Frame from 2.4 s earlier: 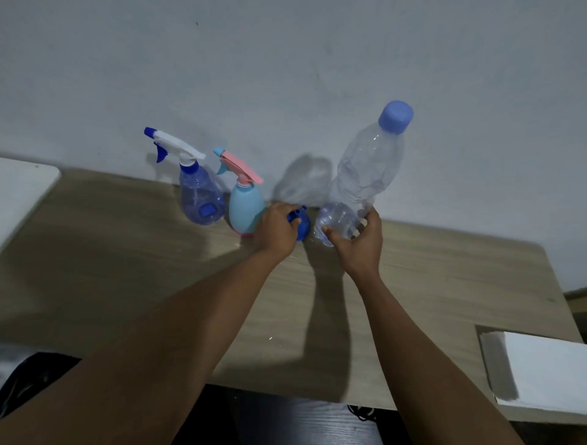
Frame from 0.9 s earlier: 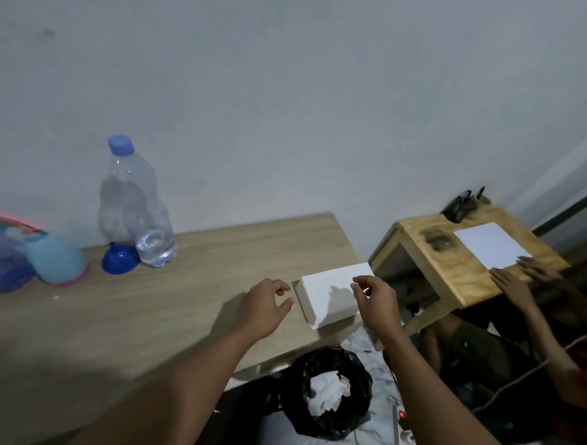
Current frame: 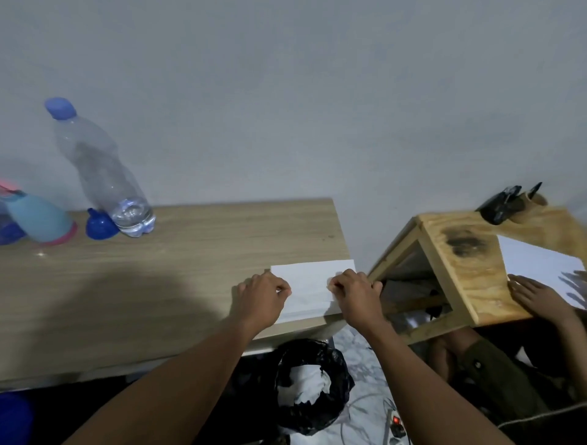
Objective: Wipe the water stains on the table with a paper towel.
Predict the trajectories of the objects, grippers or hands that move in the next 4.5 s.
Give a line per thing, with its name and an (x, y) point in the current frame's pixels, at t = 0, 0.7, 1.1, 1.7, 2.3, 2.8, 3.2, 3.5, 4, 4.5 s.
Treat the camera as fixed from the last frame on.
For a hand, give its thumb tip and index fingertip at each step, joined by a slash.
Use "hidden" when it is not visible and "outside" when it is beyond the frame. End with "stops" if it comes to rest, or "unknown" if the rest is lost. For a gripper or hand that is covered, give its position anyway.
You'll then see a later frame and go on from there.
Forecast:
white paper towel: (310, 287) (314, 280) (317, 276) (319, 254) (273, 243) (110, 269) (2, 312) outside outside outside
left hand: (287, 287)/(288, 287) (286, 277)/(299, 281) (290, 279)/(295, 268) (280, 233)/(286, 226) (236, 244)/(234, 224) (43, 281)/(39, 245) outside outside outside outside
right hand: (332, 281)/(329, 285) (321, 296)/(321, 275) (352, 287)/(337, 272) (360, 234)/(375, 238) (310, 235)/(314, 216) (143, 244)/(129, 236) outside/(19, 267) outside outside/(6, 259) outside

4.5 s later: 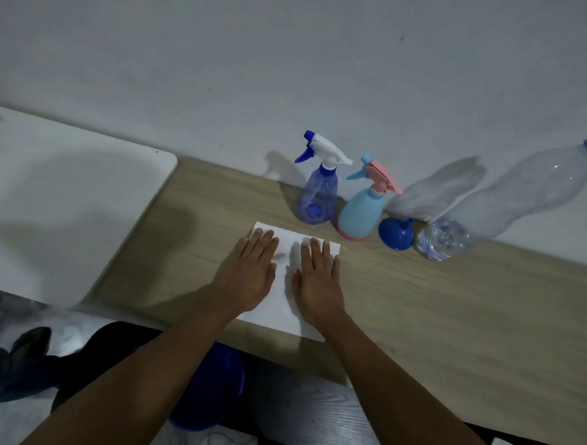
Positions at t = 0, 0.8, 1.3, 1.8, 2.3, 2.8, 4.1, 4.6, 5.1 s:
white paper towel: (286, 280) (323, 288) (430, 319) (478, 376) (383, 355) (287, 308) (278, 327) (347, 309) (535, 370)
left hand: (273, 262)/(271, 239) (321, 277)/(315, 248) (428, 315)/(418, 282) (472, 380)/(461, 343) (373, 364)/(367, 328) (276, 307)/(276, 276) (248, 321)/(251, 307) (308, 291)/(300, 265) (476, 344)/(468, 327)
right hand: (297, 266)/(303, 241) (329, 281)/(333, 253) (436, 320)/(437, 291) (487, 388)/(488, 353) (387, 371)/(392, 337) (294, 313)/(302, 282) (315, 325)/(313, 329) (391, 301)/(398, 278) (586, 385)/outside

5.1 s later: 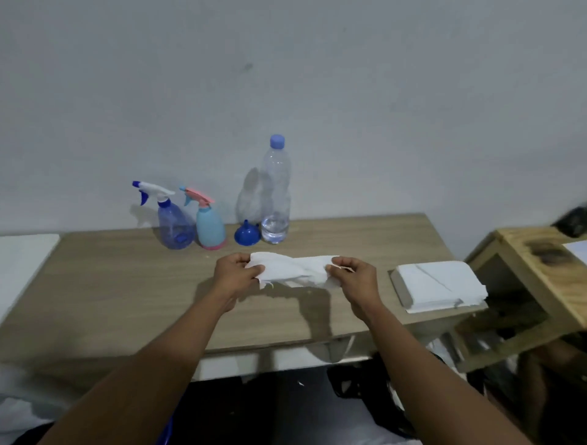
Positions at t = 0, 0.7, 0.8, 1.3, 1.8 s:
white paper towel: (294, 271) (450, 385) (454, 395) (440, 382) (437, 377)
left hand: (263, 271)/(257, 263) (417, 380)/(411, 368) (430, 396)/(421, 380) (433, 388)/(415, 374) (417, 368)/(404, 354)
right hand: (327, 269)/(331, 264) (480, 388)/(480, 381) (483, 402)/(481, 393) (464, 396)/(457, 379) (446, 370)/(442, 362)

